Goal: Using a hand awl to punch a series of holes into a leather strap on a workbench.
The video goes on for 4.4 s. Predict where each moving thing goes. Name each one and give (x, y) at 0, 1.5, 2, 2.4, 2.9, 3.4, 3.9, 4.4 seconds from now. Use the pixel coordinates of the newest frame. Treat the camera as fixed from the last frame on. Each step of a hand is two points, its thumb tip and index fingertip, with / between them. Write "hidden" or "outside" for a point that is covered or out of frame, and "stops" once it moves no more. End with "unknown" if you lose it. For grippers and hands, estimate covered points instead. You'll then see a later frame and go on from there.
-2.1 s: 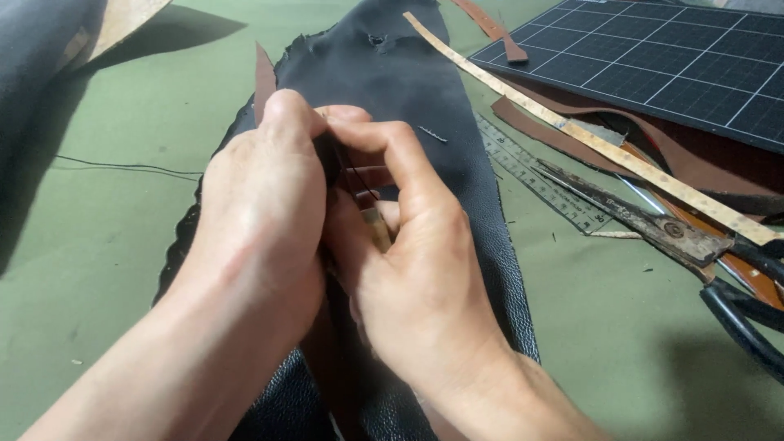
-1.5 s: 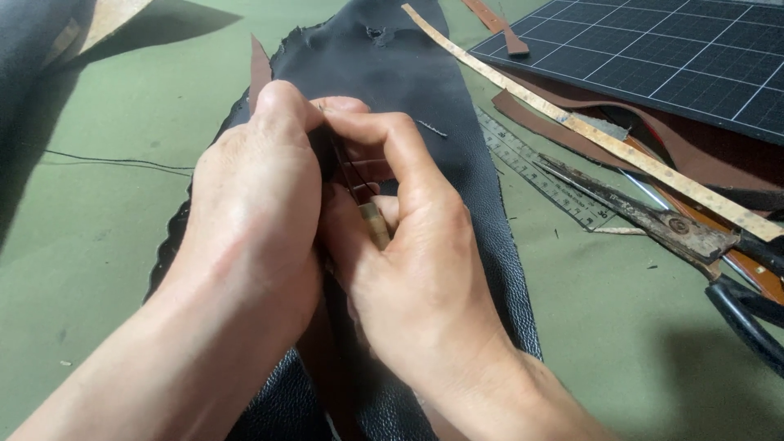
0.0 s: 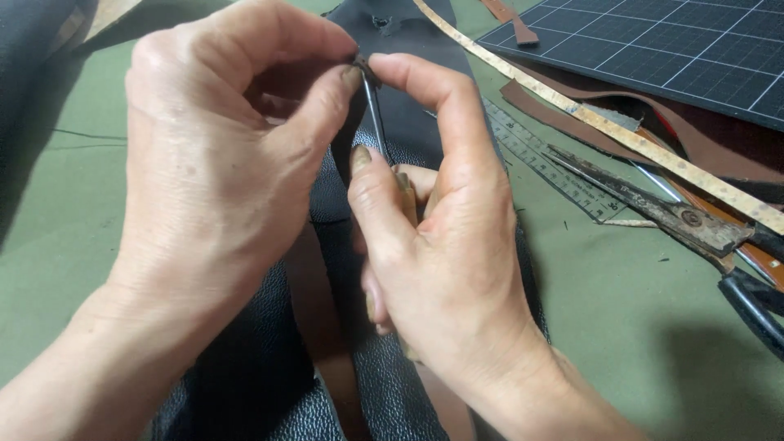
wooden-handled awl: (405, 202) (399, 268) (404, 265) (408, 264) (406, 238) (429, 231) (412, 249) (418, 252)
brown and black leather strap: (316, 300) (317, 299) (319, 296) (320, 300) (321, 310) (329, 311) (328, 324) (326, 340)
left hand: (348, 72)/(357, 58) (319, 125)/(311, 112) (320, 128)/(314, 127) (325, 127)/(322, 127) (320, 103)/(329, 94) (331, 111)/(351, 113) (326, 117)/(344, 120) (336, 120)/(352, 130)
right hand: (361, 162)/(366, 69) (356, 188)/(333, 115) (367, 201)/(337, 135) (370, 197)/(343, 134) (385, 165)/(351, 101) (375, 162)/(346, 133) (361, 168)/(345, 120) (379, 173)/(355, 144)

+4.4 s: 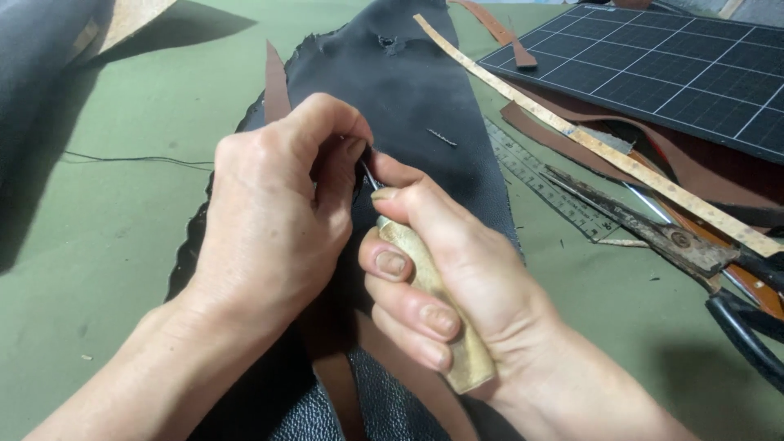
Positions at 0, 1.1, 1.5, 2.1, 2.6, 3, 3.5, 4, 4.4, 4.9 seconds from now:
wooden-handled awl: (420, 269) (400, 257) (401, 267) (417, 270) (419, 273) (409, 280) (420, 281) (411, 237) (425, 275) (425, 280)
brown and black leather strap: (331, 355) (327, 339) (327, 334) (335, 353) (333, 344) (329, 335) (339, 358) (338, 362) (334, 364) (336, 369)
left hand: (345, 143)/(360, 152) (334, 128)/(338, 122) (344, 133)/(347, 131) (352, 143)/(351, 142) (344, 142)/(347, 143) (342, 143)/(349, 142) (355, 152)/(355, 157) (351, 148)/(350, 141) stops
right hand: (385, 194)/(362, 165) (381, 193)/(360, 74) (356, 205)/(353, 111) (373, 197)/(365, 141) (370, 207)/(354, 132) (363, 220)/(352, 133) (380, 231)/(360, 148) (376, 231)/(357, 139) (378, 214)/(360, 134) (377, 225)/(359, 139)

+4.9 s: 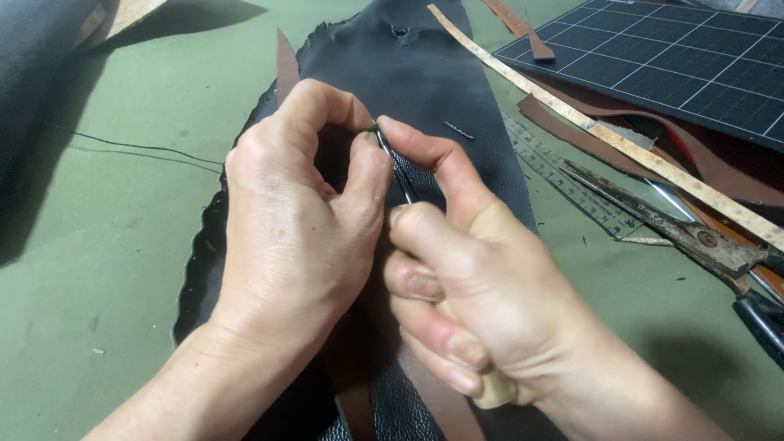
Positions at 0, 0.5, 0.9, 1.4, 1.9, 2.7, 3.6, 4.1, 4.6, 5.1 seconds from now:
wooden-handled awl: (439, 282) (436, 271) (432, 228) (414, 242) (427, 226) (426, 245) (426, 229) (424, 236) stops
brown and black leather strap: (347, 374) (351, 368) (343, 354) (333, 337) (331, 339) (332, 342) (331, 342) (331, 347) stops
left hand: (363, 142)/(364, 138) (367, 145)/(368, 142) (371, 124)/(380, 114) (357, 111)/(363, 104) (359, 101)/(358, 95) (346, 126)/(346, 119) (354, 110)/(356, 103) (346, 123)/(349, 118) (357, 134)/(355, 128) (353, 131)/(353, 128)
right hand: (390, 224)/(371, 133) (392, 232)/(374, 138) (386, 221)/(389, 90) (383, 198)/(387, 85) (381, 208)/(380, 101) (380, 217)/(370, 130) (381, 211)/(371, 115) (379, 224)/(370, 126) (383, 231)/(368, 144) (379, 232)/(365, 150)

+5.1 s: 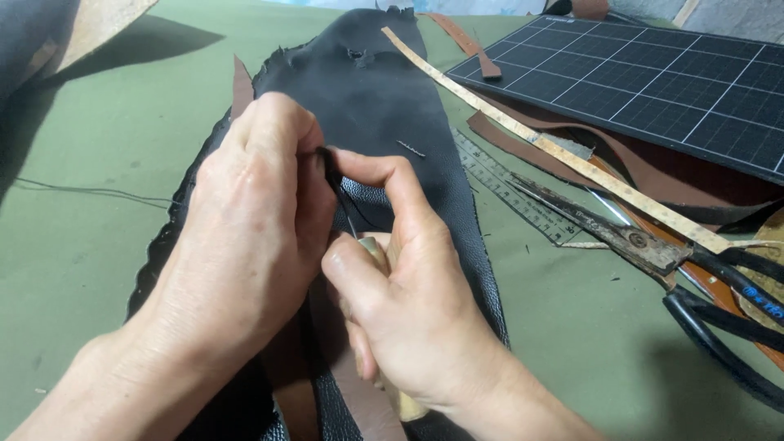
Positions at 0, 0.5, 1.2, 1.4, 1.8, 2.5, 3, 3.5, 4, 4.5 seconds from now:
left hand: (306, 160)/(305, 158) (308, 153)/(315, 147) (312, 166)/(307, 154) (309, 166)/(305, 158) (320, 163)/(320, 158) (311, 167)/(310, 160) (307, 172)/(306, 154) (311, 172)/(311, 158) (311, 174)/(310, 160) (305, 172)/(312, 177)
right hand: (334, 255)/(319, 176) (337, 254)/(323, 160) (337, 259)/(322, 165) (337, 261)/(321, 166) (341, 252)/(326, 158) (339, 253)/(316, 156) (340, 248)/(317, 164) (342, 250)/(322, 176) (343, 250)/(322, 172) (340, 252)/(315, 169)

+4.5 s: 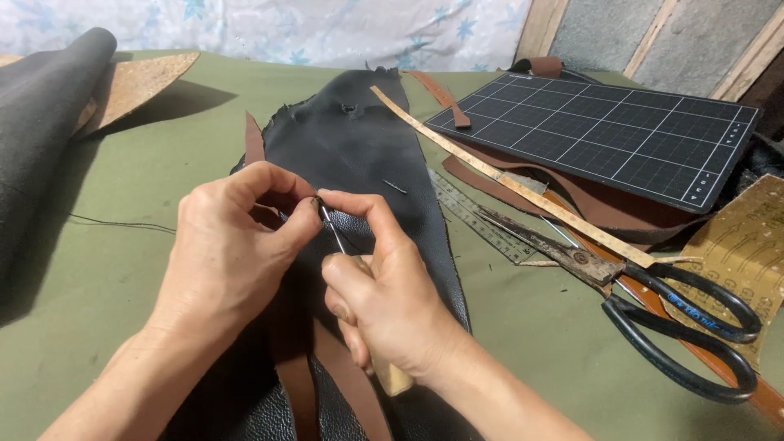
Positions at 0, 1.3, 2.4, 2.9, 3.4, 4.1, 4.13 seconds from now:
brown and black leather strap: (292, 365) (291, 368) (290, 381) (285, 380) stops
left hand: (307, 209)/(312, 212) (315, 212)/(310, 214) (323, 203)/(324, 189) (319, 197)/(329, 190) (315, 193)/(315, 190) (313, 206)/(324, 182) (312, 204)/(321, 182)
right hand: (335, 271)/(316, 206) (333, 275)/(318, 220) (334, 272)/(327, 202) (331, 279)/(333, 192) (332, 278)/(326, 208) (326, 257)/(345, 199) (324, 255)/(346, 201)

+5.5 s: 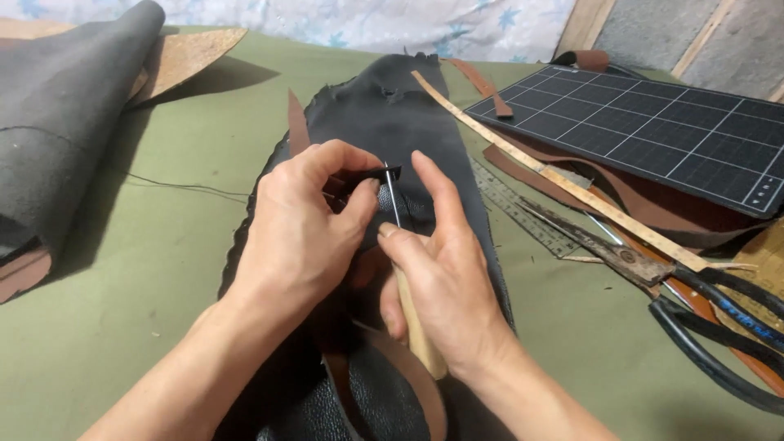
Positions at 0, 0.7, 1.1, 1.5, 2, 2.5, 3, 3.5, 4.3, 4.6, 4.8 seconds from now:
wooden-handled awl: (407, 288) (407, 293) (405, 259) (401, 249) (411, 268) (406, 293) (414, 294) (408, 300) (402, 298) stops
brown and black leather strap: (333, 349) (330, 346) (328, 340) (324, 329) (326, 316) (325, 325) (336, 319) (334, 329) (335, 336) (336, 325) (334, 323)
left hand: (367, 189)/(380, 174) (368, 173)/(394, 175) (369, 178)/(373, 147) (333, 138)/(379, 122) (343, 116)/(366, 93) (389, 174)/(379, 156) (377, 180)/(380, 173) (366, 184)/(368, 182) (355, 196)/(357, 199) (354, 201)/(354, 201) (357, 193)/(355, 193)
right hand: (388, 233)/(409, 154) (382, 235)/(409, 153) (371, 240)/(394, 179) (361, 222)/(372, 141) (387, 187)/(396, 109) (390, 229)/(388, 147) (391, 233)/(388, 164) (388, 240)/(374, 177) (386, 245)/(367, 198) (381, 251)/(361, 199) (384, 241)/(363, 187)

